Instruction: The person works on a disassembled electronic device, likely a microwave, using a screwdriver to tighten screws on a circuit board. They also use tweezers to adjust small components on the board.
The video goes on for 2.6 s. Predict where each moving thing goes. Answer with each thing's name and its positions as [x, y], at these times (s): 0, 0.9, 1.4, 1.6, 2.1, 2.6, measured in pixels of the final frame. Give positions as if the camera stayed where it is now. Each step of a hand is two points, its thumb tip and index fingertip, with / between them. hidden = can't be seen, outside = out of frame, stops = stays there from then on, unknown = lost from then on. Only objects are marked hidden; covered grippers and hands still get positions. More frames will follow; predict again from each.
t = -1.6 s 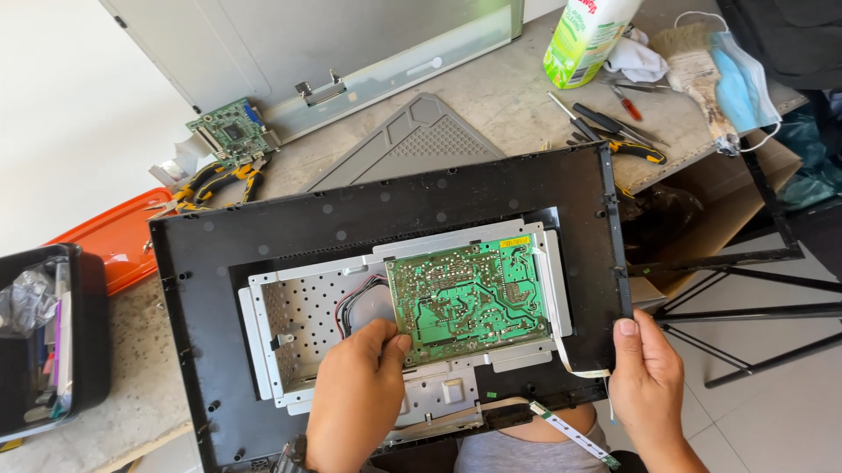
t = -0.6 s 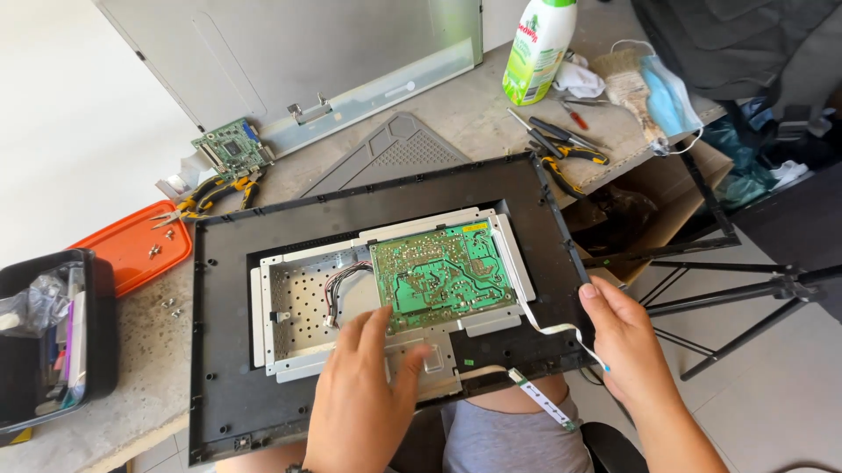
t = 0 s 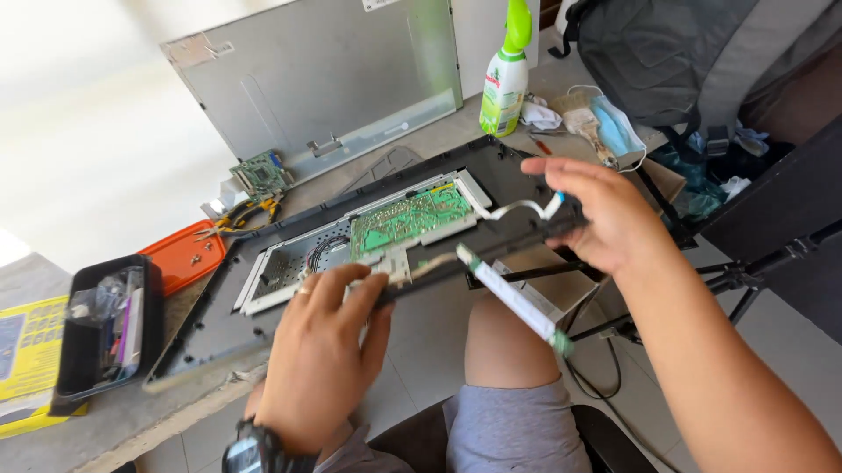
black monitor back casing with metal chassis: [368, 250] [346, 222] [345, 230] [347, 232] [348, 235] [382, 279]
large green circuit board: [410, 219] [417, 187] [414, 199] [414, 201] [416, 199] [419, 248]
left hand: [387, 304]/[383, 277] [380, 245]/[372, 197] [387, 255]/[381, 212] [389, 259]/[382, 217] [391, 259]/[384, 218] [413, 324]/[419, 315]
right hand: [547, 178]/[524, 169] [543, 128]/[515, 138] [464, 237]/[473, 231] [431, 228]/[442, 231] [431, 219]/[443, 228] [454, 320]/[461, 317]

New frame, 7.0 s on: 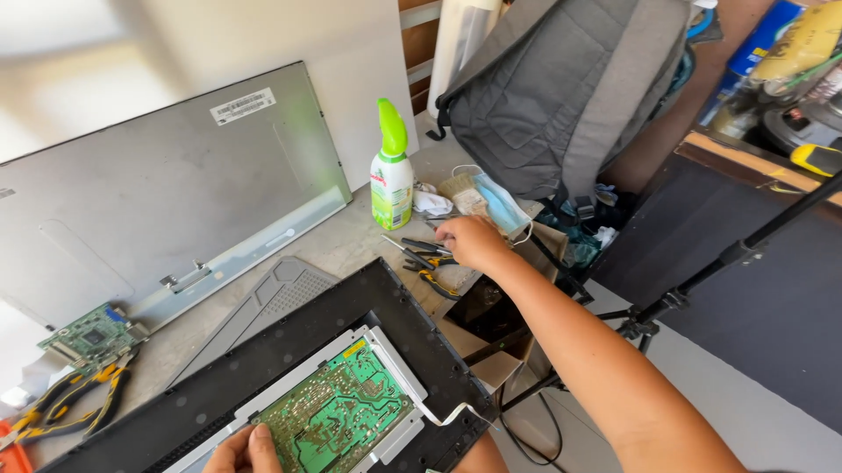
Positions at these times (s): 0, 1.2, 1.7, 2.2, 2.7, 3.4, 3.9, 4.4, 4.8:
silver metal tweezers: [435, 229] [413, 336] [405, 345] [403, 350] [406, 347] [405, 365] [400, 371] [413, 370] [396, 369]
right hand: [449, 240]/[439, 238] [406, 348]/[414, 326] [398, 353]/[413, 344] [394, 359]/[404, 348] [401, 357]/[409, 345] [402, 371]/[404, 358] [400, 377]/[400, 364] [407, 375]/[408, 360] [404, 379]/[400, 373]

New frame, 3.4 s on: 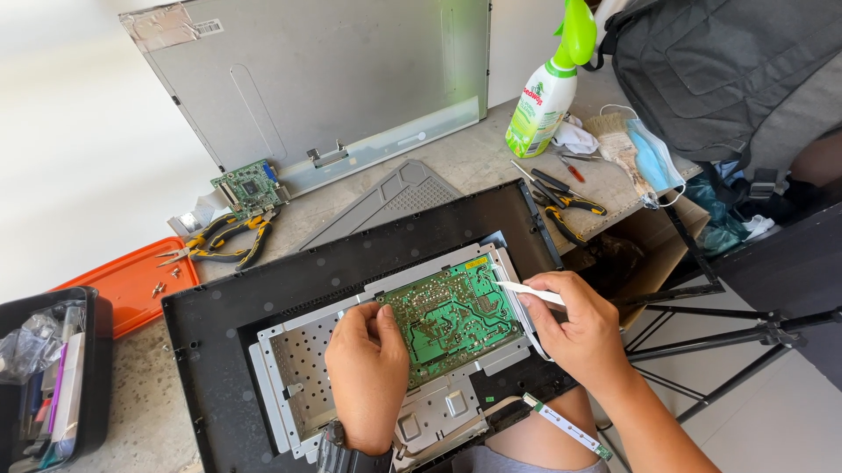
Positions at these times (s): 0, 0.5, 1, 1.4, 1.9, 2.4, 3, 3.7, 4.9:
silver metal tweezers: [531, 292] [523, 296] [544, 298] [524, 293] [591, 277] [577, 265] [525, 274] [524, 284] [519, 279]
left hand: [383, 312]/[383, 314] [384, 313]/[383, 314] [384, 313]/[384, 313] [385, 313]/[384, 314] [386, 314]/[382, 314] [379, 314]/[377, 307] [369, 310]/[372, 288] [374, 316]/[373, 293] [374, 316]/[381, 311]
right hand: [526, 297]/[532, 285] [521, 303]/[525, 289] [535, 302]/[542, 287] [529, 305]/[527, 297] [583, 287]/[651, 233] [571, 277]/[575, 262] [514, 280]/[515, 269] [509, 287]/[508, 281] [507, 283]/[507, 278]

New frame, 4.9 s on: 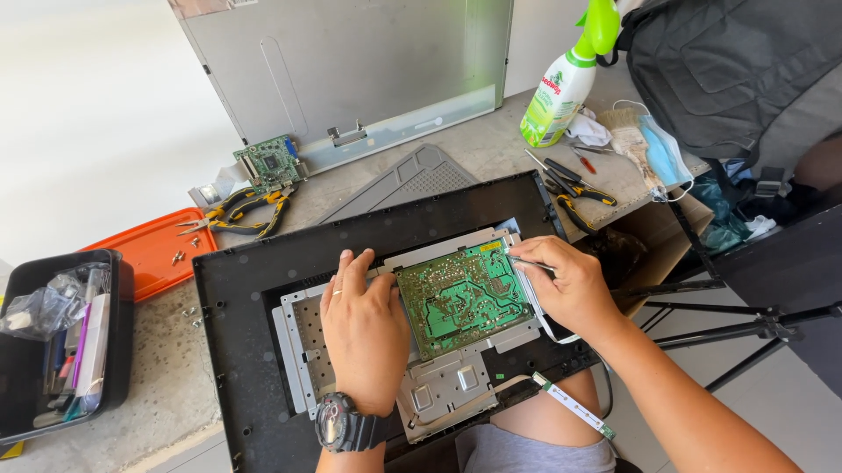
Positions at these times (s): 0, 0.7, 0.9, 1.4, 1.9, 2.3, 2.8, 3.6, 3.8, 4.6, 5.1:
silver metal tweezers: [530, 263] [536, 271] [536, 271] [547, 227] [552, 227] [547, 231] [533, 254] [529, 253] [524, 260] [523, 230] [525, 227]
right hand: [518, 267]/[519, 261] [520, 273]/[532, 276] [521, 272]/[530, 270] [528, 239]/[531, 225] [538, 224]/[549, 226] [526, 238]/[529, 228] [508, 252]/[512, 249] [504, 250]/[508, 251] [504, 252]/[509, 256] [502, 238]/[510, 241] [503, 235]/[515, 237]

